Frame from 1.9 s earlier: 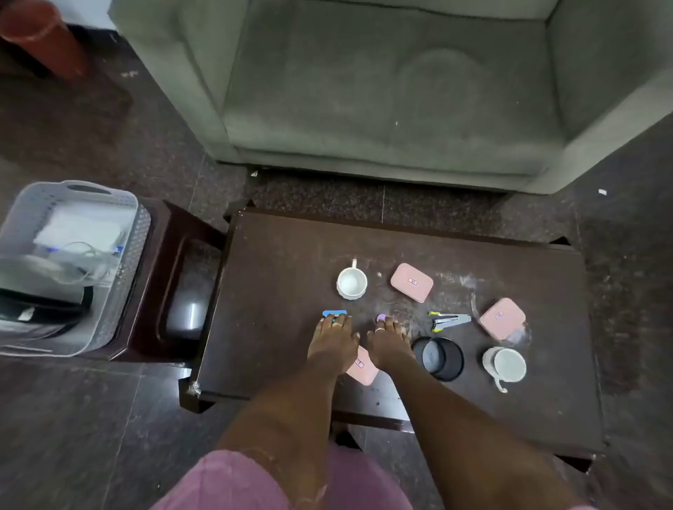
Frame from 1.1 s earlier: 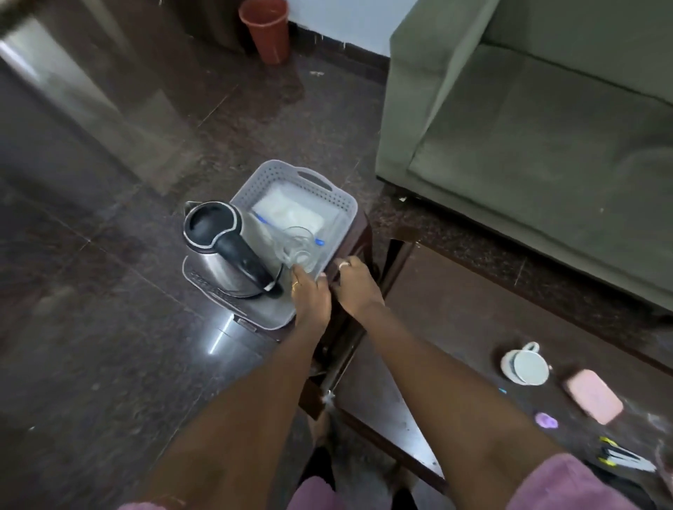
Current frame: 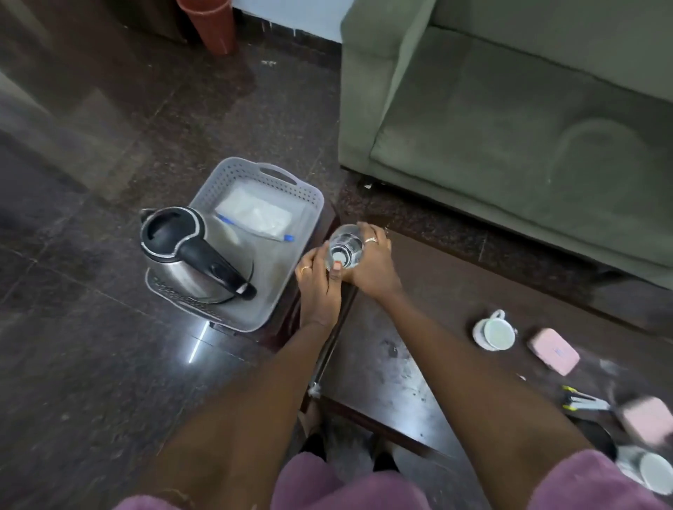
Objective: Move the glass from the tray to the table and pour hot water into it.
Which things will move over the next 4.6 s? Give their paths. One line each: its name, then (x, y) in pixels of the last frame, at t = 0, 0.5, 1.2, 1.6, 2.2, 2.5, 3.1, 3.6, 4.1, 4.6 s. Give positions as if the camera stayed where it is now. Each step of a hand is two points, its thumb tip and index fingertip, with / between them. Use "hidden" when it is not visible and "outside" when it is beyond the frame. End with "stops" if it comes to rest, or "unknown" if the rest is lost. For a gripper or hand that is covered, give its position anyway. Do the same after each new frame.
clear drinking glass: (345, 247) (400, 326) (386, 328) (395, 332) stops
steel electric kettle: (195, 256) (195, 256) (195, 256) (195, 256) (193, 245) (201, 209) (401, 267) (458, 387) (453, 383) (455, 388)
left hand: (336, 259)/(327, 247) (384, 326)/(381, 325) (361, 321)/(353, 316) (235, 328)/(205, 313) (217, 273)/(144, 261) (237, 250)/(146, 227) (401, 336)/(351, 263) (388, 390)/(372, 333) (368, 393)/(359, 347) (349, 397)/(356, 357)
right hand: (330, 267)/(356, 227) (389, 348)/(408, 308) (377, 340)/(395, 301) (234, 302)/(253, 291) (204, 270)/(211, 259) (223, 233)/(225, 224) (441, 295)/(450, 291) (495, 389)/(499, 385) (480, 379)/(484, 378) (475, 372)/(483, 367)

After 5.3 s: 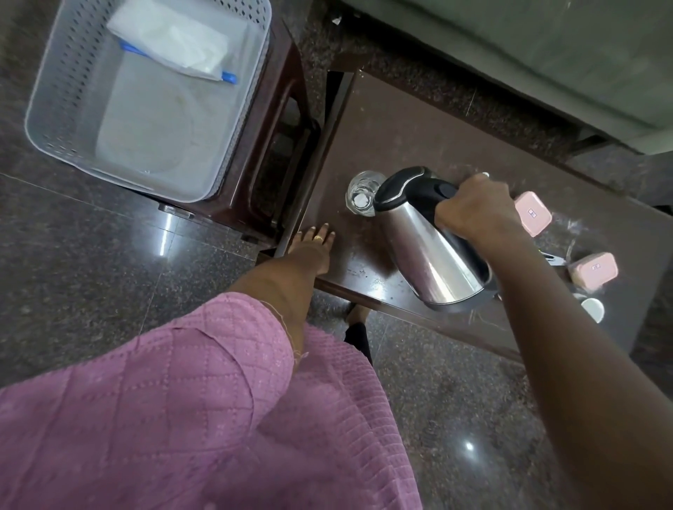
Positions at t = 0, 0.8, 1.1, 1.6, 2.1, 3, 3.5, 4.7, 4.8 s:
steel electric kettle: (429, 238) (435, 242) (433, 241) (437, 246) stops
left hand: (316, 258)/(331, 229) (330, 250)/(339, 222) (338, 249)/(341, 219) (349, 250)/(347, 220) (351, 252)/(347, 223) (353, 251)/(348, 221) (353, 248)/(347, 218) stops
right hand: (453, 205)/(471, 192) (451, 210)/(467, 199) (452, 209)/(467, 197) (454, 212)/(469, 202) (450, 216)/(462, 207) (450, 207)/(465, 194) (451, 206)/(465, 192) stops

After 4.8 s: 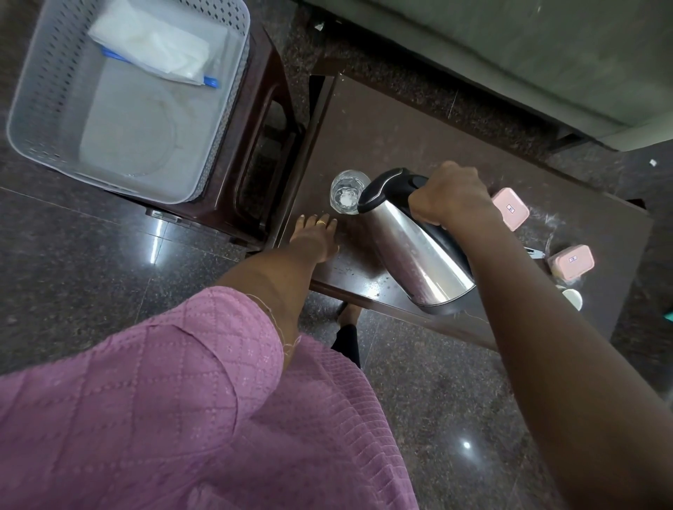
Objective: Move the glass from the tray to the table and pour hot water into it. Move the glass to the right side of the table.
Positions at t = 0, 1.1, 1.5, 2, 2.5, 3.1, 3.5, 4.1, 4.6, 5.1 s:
steel electric kettle: (414, 239) (414, 242) (413, 239) (415, 243) (399, 216) (217, 76) (132, 88) (113, 104) (90, 121) (90, 121)
left hand: (338, 243)/(333, 214) (338, 244)/(333, 217) (337, 244)/(331, 217) (340, 240)/(333, 217) (319, 189)/(316, 194) (92, 147)/(88, 125) (61, 170)/(27, 146) (79, 168)/(35, 148) (177, 181)/(126, 157) (318, 197)/(306, 161)
right hand: (423, 194)/(435, 185) (423, 196)/(433, 188) (425, 198)/(434, 191) (442, 221)/(443, 218) (447, 225)/(451, 222) (239, 127)/(234, 103) (126, 121)/(130, 107) (116, 129)/(109, 110) (170, 153)/(171, 115) (336, 205)/(333, 167)

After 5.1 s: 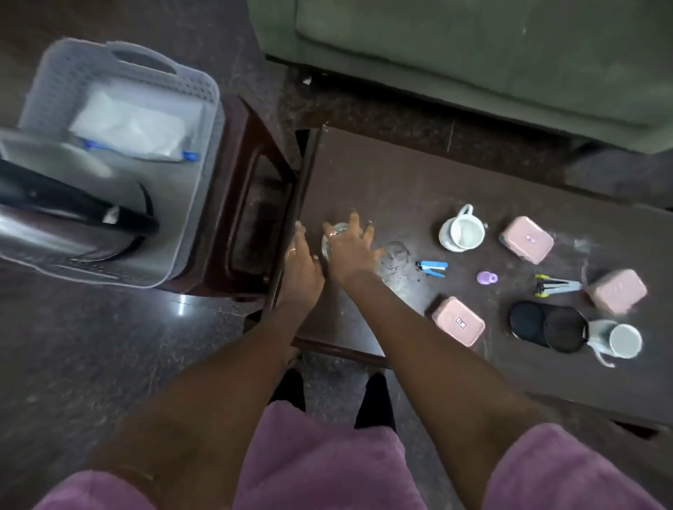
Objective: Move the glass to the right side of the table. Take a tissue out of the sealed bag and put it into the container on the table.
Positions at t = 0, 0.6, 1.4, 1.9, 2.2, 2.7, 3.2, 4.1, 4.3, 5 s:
clear drinking glass: (336, 242) (435, 207) (561, 207) (529, 208) (521, 207) (521, 207) (526, 212) stops
small pink lidded box: (527, 240) (527, 240) (527, 249) (503, 272) (505, 272) (516, 271) stops
clear zip bag with blue seal: (133, 126) (133, 126) (133, 126) (133, 126) (133, 126) (133, 126) (133, 126) (124, 121) (123, 118) (334, 12)
left hand: (310, 256)/(293, 221) (419, 217)/(409, 185) (526, 246)/(521, 222) (500, 270)/(491, 247) (503, 263)/(498, 240) (503, 255)/(513, 242) (420, 212)/(419, 215) (154, 147)/(156, 159) (145, 136)/(156, 150) (325, 104)/(325, 99)
right hand: (331, 262)/(323, 222) (416, 216)/(422, 180) (547, 223)/(568, 182) (517, 226)/(535, 185) (510, 225)/(527, 185) (506, 226)/(526, 184) (436, 196)/(435, 171) (176, 125)/(172, 109) (173, 126)/(176, 104) (289, 59)/(302, 71)

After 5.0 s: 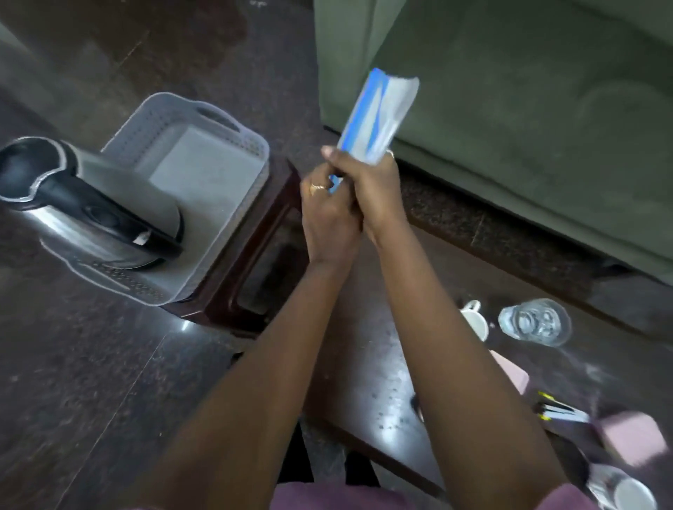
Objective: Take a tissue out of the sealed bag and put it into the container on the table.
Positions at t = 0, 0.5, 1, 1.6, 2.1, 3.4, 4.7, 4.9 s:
clear zip bag with blue seal: (373, 121) (509, 274) (497, 286) (475, 288) (460, 289) (460, 277) (479, 305) (479, 310)
left hand: (351, 186)/(353, 182) (439, 283)/(444, 264) (445, 268)/(442, 260) (431, 261)/(430, 240) (418, 244)/(419, 241) (428, 258)/(427, 256) (436, 269)/(444, 257) (438, 273)/(446, 263)
right hand: (326, 148)/(338, 158) (483, 285)/(480, 278) (471, 286)/(512, 289) (451, 244)/(446, 244) (446, 257)/(442, 250) (444, 278)/(447, 275) (442, 287)/(441, 284) (433, 283)/(434, 285)

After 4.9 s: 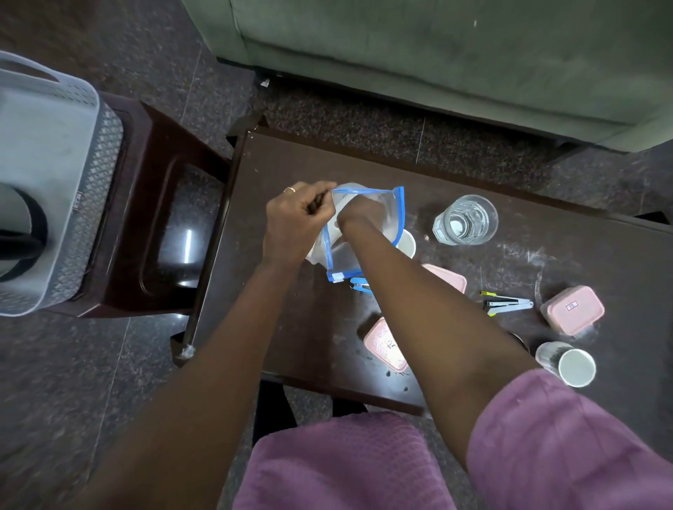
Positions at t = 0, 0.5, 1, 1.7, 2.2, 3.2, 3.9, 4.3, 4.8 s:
clear zip bag with blue seal: (355, 226) (367, 216) (370, 217) (421, 252) (427, 273) (424, 268) (420, 268) (421, 268) (395, 262)
white folded tissue: hidden hidden (438, 221) (514, 326) (540, 380) (498, 356) (495, 357) (502, 366) (514, 382)
left hand: (323, 196)/(330, 182) (342, 195)/(347, 184) (350, 191)/(356, 183) (414, 237)/(419, 225) (437, 266)/(435, 252) (434, 265)/(430, 252) (431, 262)/(428, 249) (411, 256)/(414, 246) (370, 245)/(376, 230)
right hand: (340, 209)/(344, 211) (347, 203)/(343, 196) (428, 199)/(428, 188) (533, 312)/(543, 318) (539, 365)/(544, 359) (512, 353)/(517, 338) (523, 362)/(524, 346) (462, 295)/(463, 318) (408, 271)/(420, 254)

